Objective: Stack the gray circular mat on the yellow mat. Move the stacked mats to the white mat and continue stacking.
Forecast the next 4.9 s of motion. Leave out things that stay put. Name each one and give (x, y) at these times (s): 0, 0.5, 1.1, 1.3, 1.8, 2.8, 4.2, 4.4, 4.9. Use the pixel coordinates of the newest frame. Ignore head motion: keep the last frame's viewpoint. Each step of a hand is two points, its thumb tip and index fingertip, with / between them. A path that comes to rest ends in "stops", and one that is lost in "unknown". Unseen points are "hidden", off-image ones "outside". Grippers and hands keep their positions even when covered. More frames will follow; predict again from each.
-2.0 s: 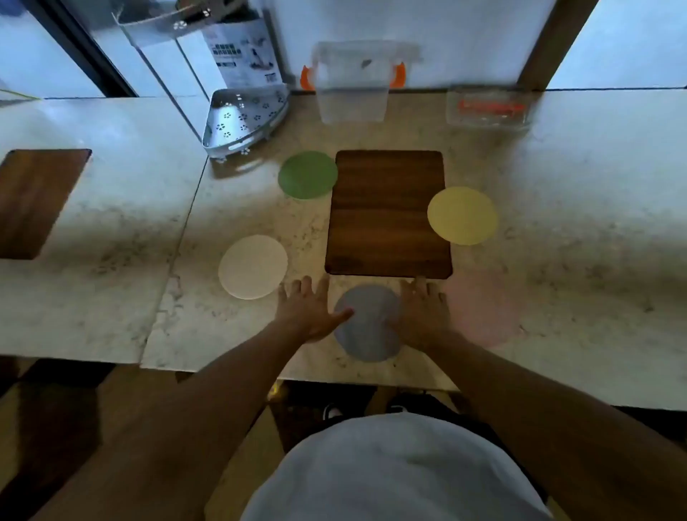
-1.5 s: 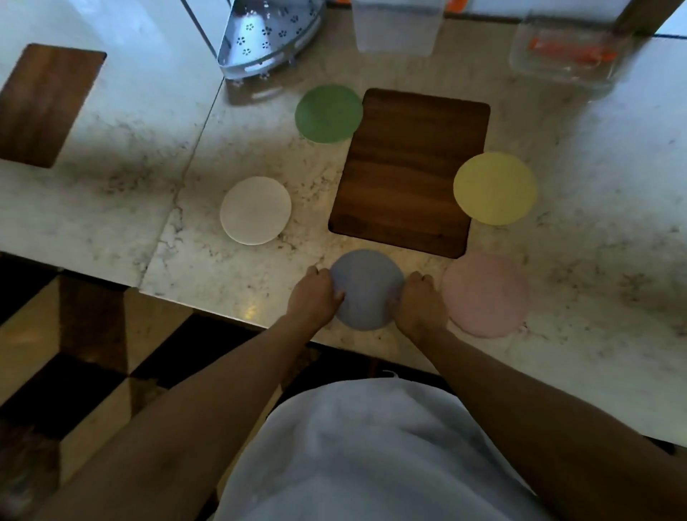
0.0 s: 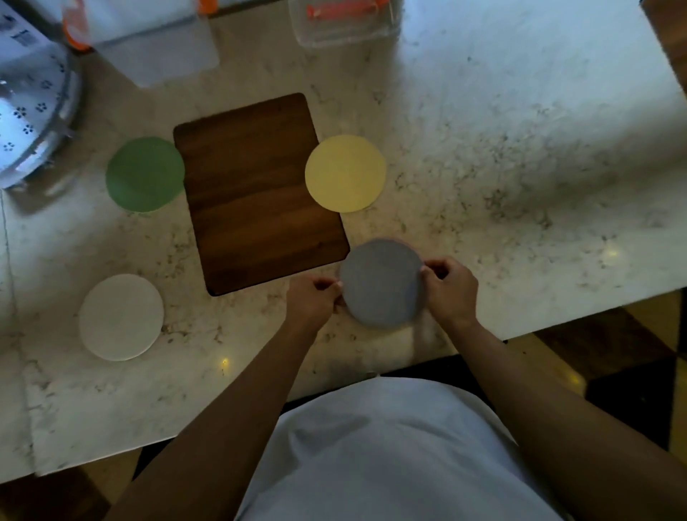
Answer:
gray round mat: (381, 284) (384, 278) (384, 278) (384, 278) (385, 279) (355, 187) (345, 170) stops
left hand: (338, 284)/(345, 286) (343, 276)/(348, 279) (343, 276)/(342, 290) (345, 275)/(346, 290) (344, 281)/(342, 290) (314, 188)/(314, 185) (308, 174)/(305, 171) stops
right hand: (424, 266)/(423, 265) (423, 258)/(422, 257) (421, 258)/(425, 257) (421, 257)/(425, 257) (423, 259)/(421, 265) (393, 169)/(389, 168) (381, 151)/(381, 152) stops

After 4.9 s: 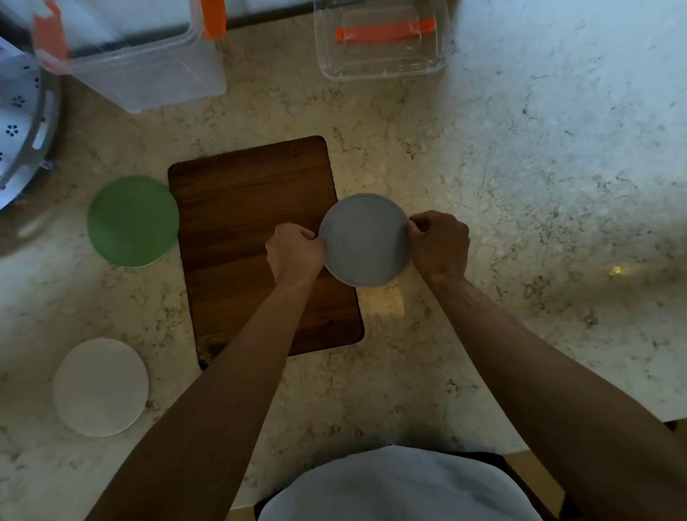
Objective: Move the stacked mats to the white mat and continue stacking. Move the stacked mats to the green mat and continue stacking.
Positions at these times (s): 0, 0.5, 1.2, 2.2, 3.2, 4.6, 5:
gray round mat: (365, 240) (366, 241) (286, 342) (84, 404) (86, 395) (109, 228) (116, 221)
white round mat: (101, 387) (101, 387) (101, 387) (101, 387) (101, 387) (131, 274) (137, 265)
left hand: (319, 238)/(319, 239) (326, 244)/(318, 235) (240, 359)/(240, 352) (43, 427)/(25, 427) (48, 414)/(52, 415) (68, 235)/(64, 234) (78, 226)/(81, 227)
right hand: (411, 219)/(407, 220) (405, 221)/(405, 232) (323, 309)/(319, 326) (119, 368)/(128, 360) (123, 363)/(125, 381) (149, 204)/(161, 224) (161, 200)/(156, 216)

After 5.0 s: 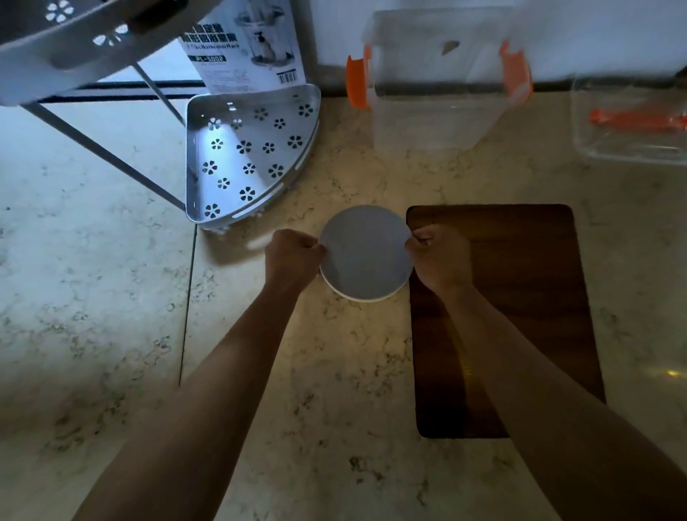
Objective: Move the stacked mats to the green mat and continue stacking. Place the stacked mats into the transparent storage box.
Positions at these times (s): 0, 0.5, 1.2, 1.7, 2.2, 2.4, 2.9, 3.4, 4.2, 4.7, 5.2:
gray round mat: (365, 252) (365, 255) (366, 255) (359, 288) (393, 347) (428, 348) (525, 161) outside (448, 26) (446, 33) (447, 35)
white round mat: (365, 300) (364, 302) (364, 303) (357, 338) hidden hidden hidden hidden hidden hidden hidden
left hand: (319, 249)/(325, 251) (317, 247)/(316, 255) (335, 240)/(319, 247) (320, 259)/(322, 272) (349, 318)/(348, 320) (372, 320)/(369, 315) (425, 169)/(430, 161) outside (386, 36)/(388, 28) (380, 44)/(391, 26) (391, 44)/(392, 36)
right hand: (414, 240)/(422, 258) (415, 243)/(415, 260) (409, 246)/(419, 257) (404, 272)/(406, 280) (443, 323)/(445, 326) (478, 319)/(476, 317) (568, 147)/(562, 142) outside (484, 34)/(485, 26) (482, 35)/(483, 30) (482, 28)/(483, 22)

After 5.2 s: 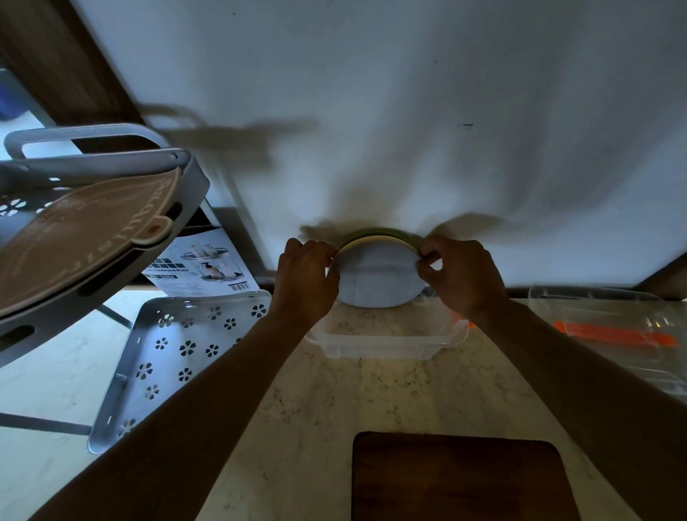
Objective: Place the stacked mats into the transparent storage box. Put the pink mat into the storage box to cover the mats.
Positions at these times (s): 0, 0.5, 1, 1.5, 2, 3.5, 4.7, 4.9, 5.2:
gray round mat: (378, 274) (379, 276) (378, 276) (379, 277) (377, 288) (377, 288) (377, 288) hidden hidden
yellow round mat: (378, 238) (379, 239) (378, 240) (378, 239) (364, 244) hidden hidden hidden hidden
green round mat: (378, 232) (379, 233) (379, 234) (377, 234) (365, 246) (365, 246) hidden hidden hidden
pink lettered mat with hanging tab: (84, 238) (84, 238) (84, 238) (84, 238) (84, 238) (116, 219) (236, 241) (376, 400) (489, 494)
left hand: (334, 267)/(334, 262) (331, 267)/(332, 266) (333, 265)/(328, 260) (339, 261)/(332, 252) (326, 270)/(318, 237) (31, 290)/(71, 277) unknown
right hand: (418, 261)/(420, 254) (415, 261)/(418, 253) (417, 257)/(423, 251) (421, 259)/(424, 258) (386, 280)/(390, 242) (89, 245)/(116, 276) unknown

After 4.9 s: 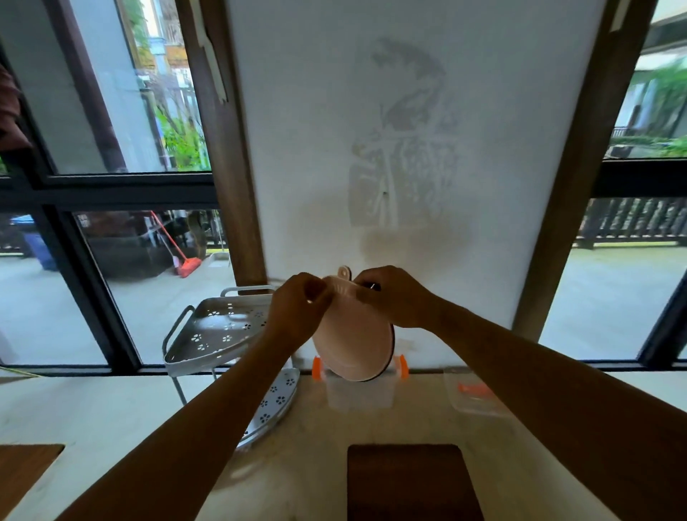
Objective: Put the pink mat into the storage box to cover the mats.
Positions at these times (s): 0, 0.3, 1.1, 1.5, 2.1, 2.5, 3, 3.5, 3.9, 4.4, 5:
pink lettered mat with hanging tab: (353, 330) (369, 340) (370, 353) (367, 354) (364, 351) (364, 352) (361, 345) (360, 352) (363, 359) stops
left hand: (330, 290)/(322, 284) (345, 304)/(348, 288) (355, 308)/(362, 312) (357, 308)/(362, 312) (354, 316)/(358, 312) (346, 327)/(346, 327) (342, 322)/(340, 324) (343, 332)/(341, 334) (345, 340)/(343, 344) (341, 337)/(340, 340) (343, 342)/(340, 336)
right hand: (353, 289)/(360, 303) (372, 302)/(369, 312) (375, 309)/(369, 299) (370, 309)/(368, 300) (379, 321)/(378, 321) (375, 323)/(374, 323) (373, 321)/(371, 320) (373, 332)/(373, 331) (374, 341)/(375, 340) (369, 339)/(369, 336) (372, 345)/(376, 341)

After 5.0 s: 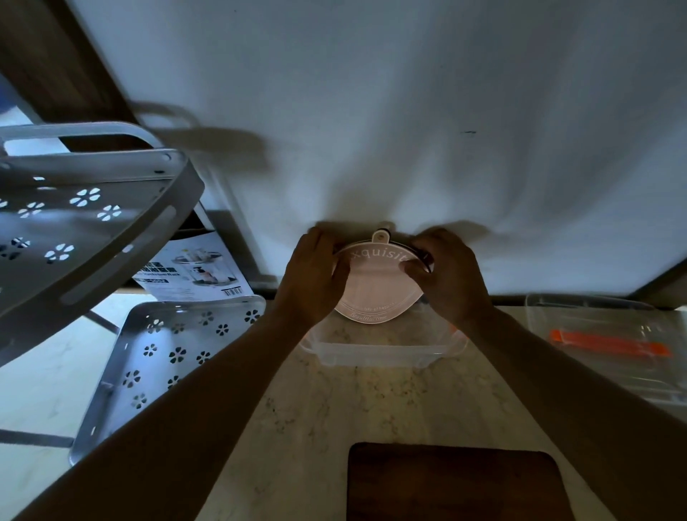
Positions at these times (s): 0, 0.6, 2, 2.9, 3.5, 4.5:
left hand: (344, 257)/(339, 244) (343, 266)/(339, 248) (343, 269)/(337, 261) (336, 264)/(340, 257) stops

